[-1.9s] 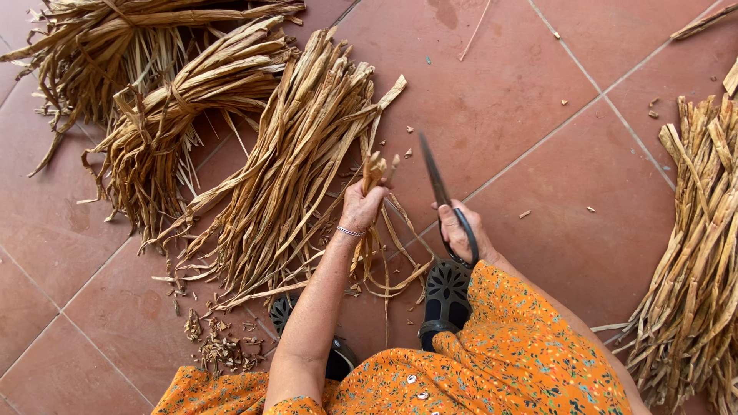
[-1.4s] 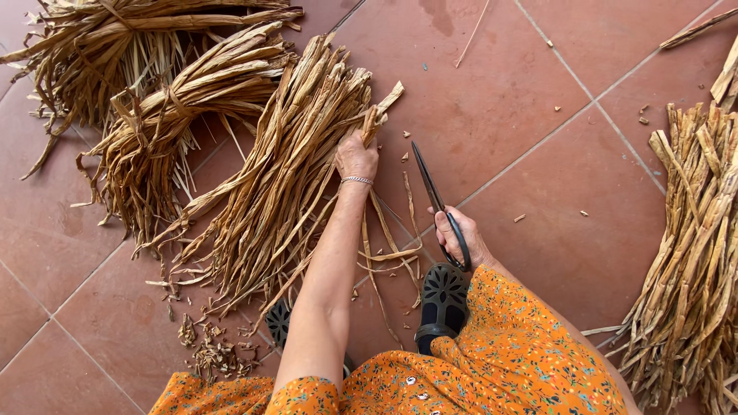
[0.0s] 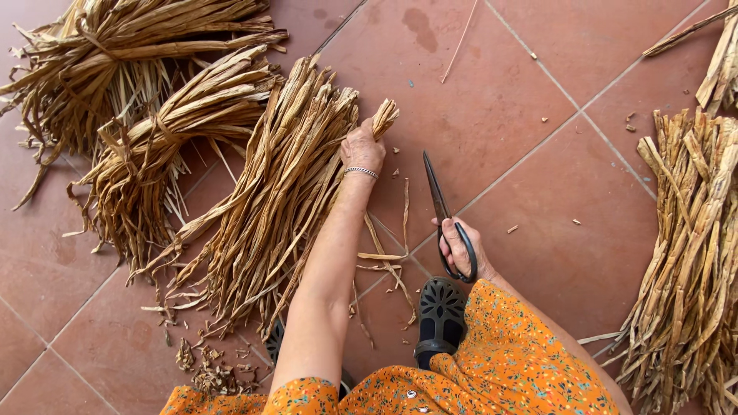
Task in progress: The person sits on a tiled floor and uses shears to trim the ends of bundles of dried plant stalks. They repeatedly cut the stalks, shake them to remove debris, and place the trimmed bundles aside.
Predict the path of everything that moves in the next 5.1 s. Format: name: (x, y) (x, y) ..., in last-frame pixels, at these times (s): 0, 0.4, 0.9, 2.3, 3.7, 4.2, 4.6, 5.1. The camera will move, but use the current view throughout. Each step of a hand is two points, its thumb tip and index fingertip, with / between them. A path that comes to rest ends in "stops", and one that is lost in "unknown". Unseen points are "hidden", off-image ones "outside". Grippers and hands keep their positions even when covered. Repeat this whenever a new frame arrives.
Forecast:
black metal shears: (444, 219) (442, 218) (441, 215) (455, 211) (427, 229) (433, 226) (426, 229) (429, 217)
small bunch of dried stalks: (364, 152) (360, 154) (375, 188) (360, 206) (370, 223) (347, 188) (355, 224) (358, 242)
left hand: (379, 141)/(375, 128) (374, 138)/(362, 128) (399, 167)/(393, 162) (384, 187)/(372, 169) (394, 202)/(393, 199) (357, 171)/(343, 170) (371, 202)/(366, 201) (379, 225)/(377, 225)
right hand: (447, 221)/(434, 225) (444, 220)/(432, 223) (442, 223)/(434, 210) (456, 211)/(443, 216) (426, 231)/(419, 232) (433, 228)/(424, 232) (427, 236)/(417, 229) (431, 225)/(421, 213)

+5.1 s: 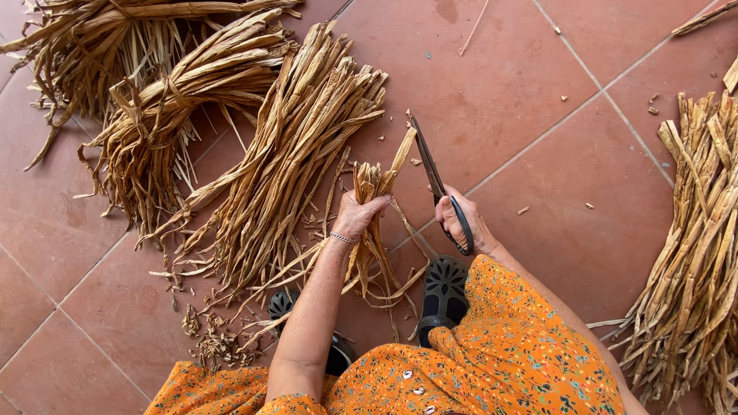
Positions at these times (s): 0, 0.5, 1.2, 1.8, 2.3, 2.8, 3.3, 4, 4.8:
black metal shears: (441, 191) (440, 192) (445, 191) (436, 201) (426, 200) (431, 205) (438, 200) (421, 194) (420, 196)
small bunch of dried stalks: (367, 214) (369, 215) (336, 193) (328, 131) (355, 192) (353, 194) (316, 136) (355, 184) (364, 189)
left hand: (388, 198)/(386, 198) (389, 194)/(388, 193) (353, 169)/(347, 168) (335, 106)/(325, 105) (378, 171)/(374, 169) (374, 178)/(369, 181) (324, 107)/(314, 110) (372, 164)/(368, 157) (383, 170)/(376, 157)
right hand: (442, 198)/(432, 187) (436, 201)/(433, 191) (444, 193)/(435, 196) (434, 204)/(427, 204) (427, 212)/(419, 191) (430, 210)/(423, 203) (439, 204)/(427, 206) (421, 205)/(418, 185) (421, 205)/(418, 191)

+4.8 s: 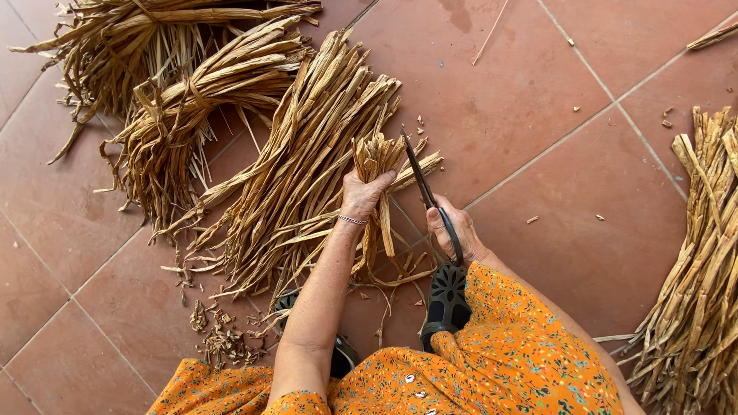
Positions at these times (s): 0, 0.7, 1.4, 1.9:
black metal shears: (429, 201) (425, 198) (475, 187) (453, 200)
left hand: (393, 174)/(386, 162) (394, 178)/(394, 175) (406, 180)/(391, 168) (392, 176)/(389, 170)
right hand: (430, 210)/(427, 196) (427, 204)/(423, 208) (479, 187)/(458, 190) (453, 205)/(442, 199)

